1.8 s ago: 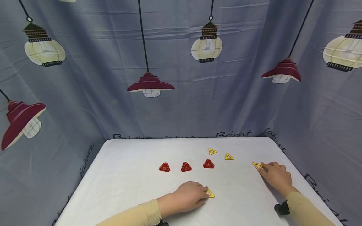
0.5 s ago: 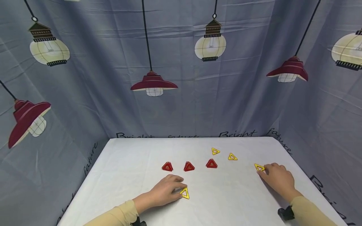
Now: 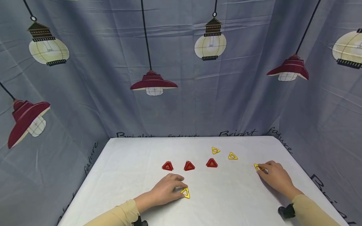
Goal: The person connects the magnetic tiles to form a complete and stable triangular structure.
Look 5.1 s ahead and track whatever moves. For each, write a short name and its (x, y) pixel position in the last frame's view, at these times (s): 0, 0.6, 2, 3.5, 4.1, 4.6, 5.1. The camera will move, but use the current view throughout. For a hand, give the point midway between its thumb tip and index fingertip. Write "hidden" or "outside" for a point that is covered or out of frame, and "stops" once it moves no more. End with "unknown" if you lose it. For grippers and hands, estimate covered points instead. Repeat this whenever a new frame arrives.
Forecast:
yellow and red triangular magnetic tile: (259, 168) (236, 179) (200, 190) (199, 190) (199, 190) (194, 190) (193, 190)
right hand: (263, 170) (236, 180) (202, 191) (201, 192) (201, 191) (196, 192) (196, 192)

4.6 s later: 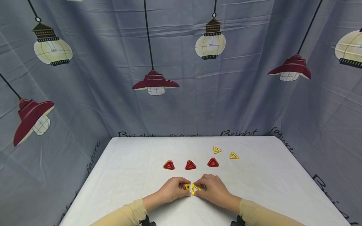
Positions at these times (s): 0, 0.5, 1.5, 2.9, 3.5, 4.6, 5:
right hand: (197, 192) (197, 191) (197, 191) (198, 191) (198, 191) (216, 173) (236, 160)

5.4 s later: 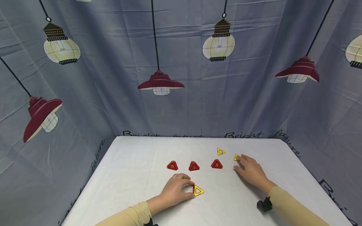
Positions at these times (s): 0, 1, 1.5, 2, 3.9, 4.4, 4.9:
yellow and red triangular magnetic tile: (238, 158) (237, 165) (233, 173) (220, 181) stops
right hand: (240, 163) (237, 173) (232, 184) (222, 192) (221, 183) stops

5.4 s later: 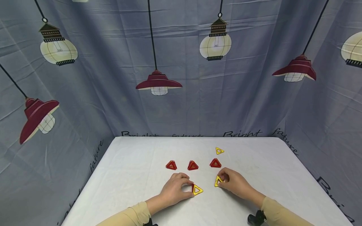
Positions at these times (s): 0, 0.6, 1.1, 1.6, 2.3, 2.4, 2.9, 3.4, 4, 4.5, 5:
yellow and red triangular magnetic tile: (193, 188) (193, 188) (193, 188) (194, 187) (195, 187) (195, 187) (197, 186) (199, 185) stops
yellow and red triangular magnetic tile: (218, 181) (219, 181) (221, 182) (219, 184) (216, 185) (216, 184) (208, 184) (205, 185) stops
right hand: (221, 182) (220, 185) (220, 185) (219, 189) (217, 186) (217, 186) (210, 186) (207, 186) (207, 186) (207, 186) (208, 189)

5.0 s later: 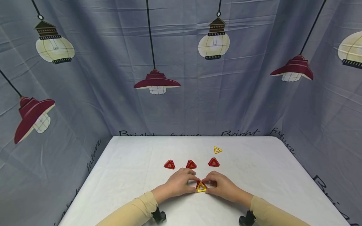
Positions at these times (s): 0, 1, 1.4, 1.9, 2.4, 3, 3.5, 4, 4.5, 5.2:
yellow and red triangular magnetic tile: (217, 150) (217, 150) (217, 150) (217, 150) (217, 150) (217, 150) (217, 150) (224, 154) (229, 161) (226, 172)
right hand: (206, 188) (206, 185) (208, 183) (231, 172) (237, 158) (229, 152) (225, 155) (233, 160) (238, 168) (236, 179)

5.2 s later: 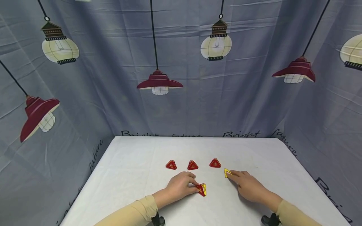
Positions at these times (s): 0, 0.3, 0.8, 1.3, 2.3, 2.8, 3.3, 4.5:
yellow and red triangular magnetic tile: (227, 173) (221, 178) (214, 186) (215, 186) (214, 185) (215, 185) (216, 185) (204, 188)
right hand: (237, 180) (231, 186) (221, 195) (218, 189) (216, 188) (216, 188) (215, 188) (206, 189)

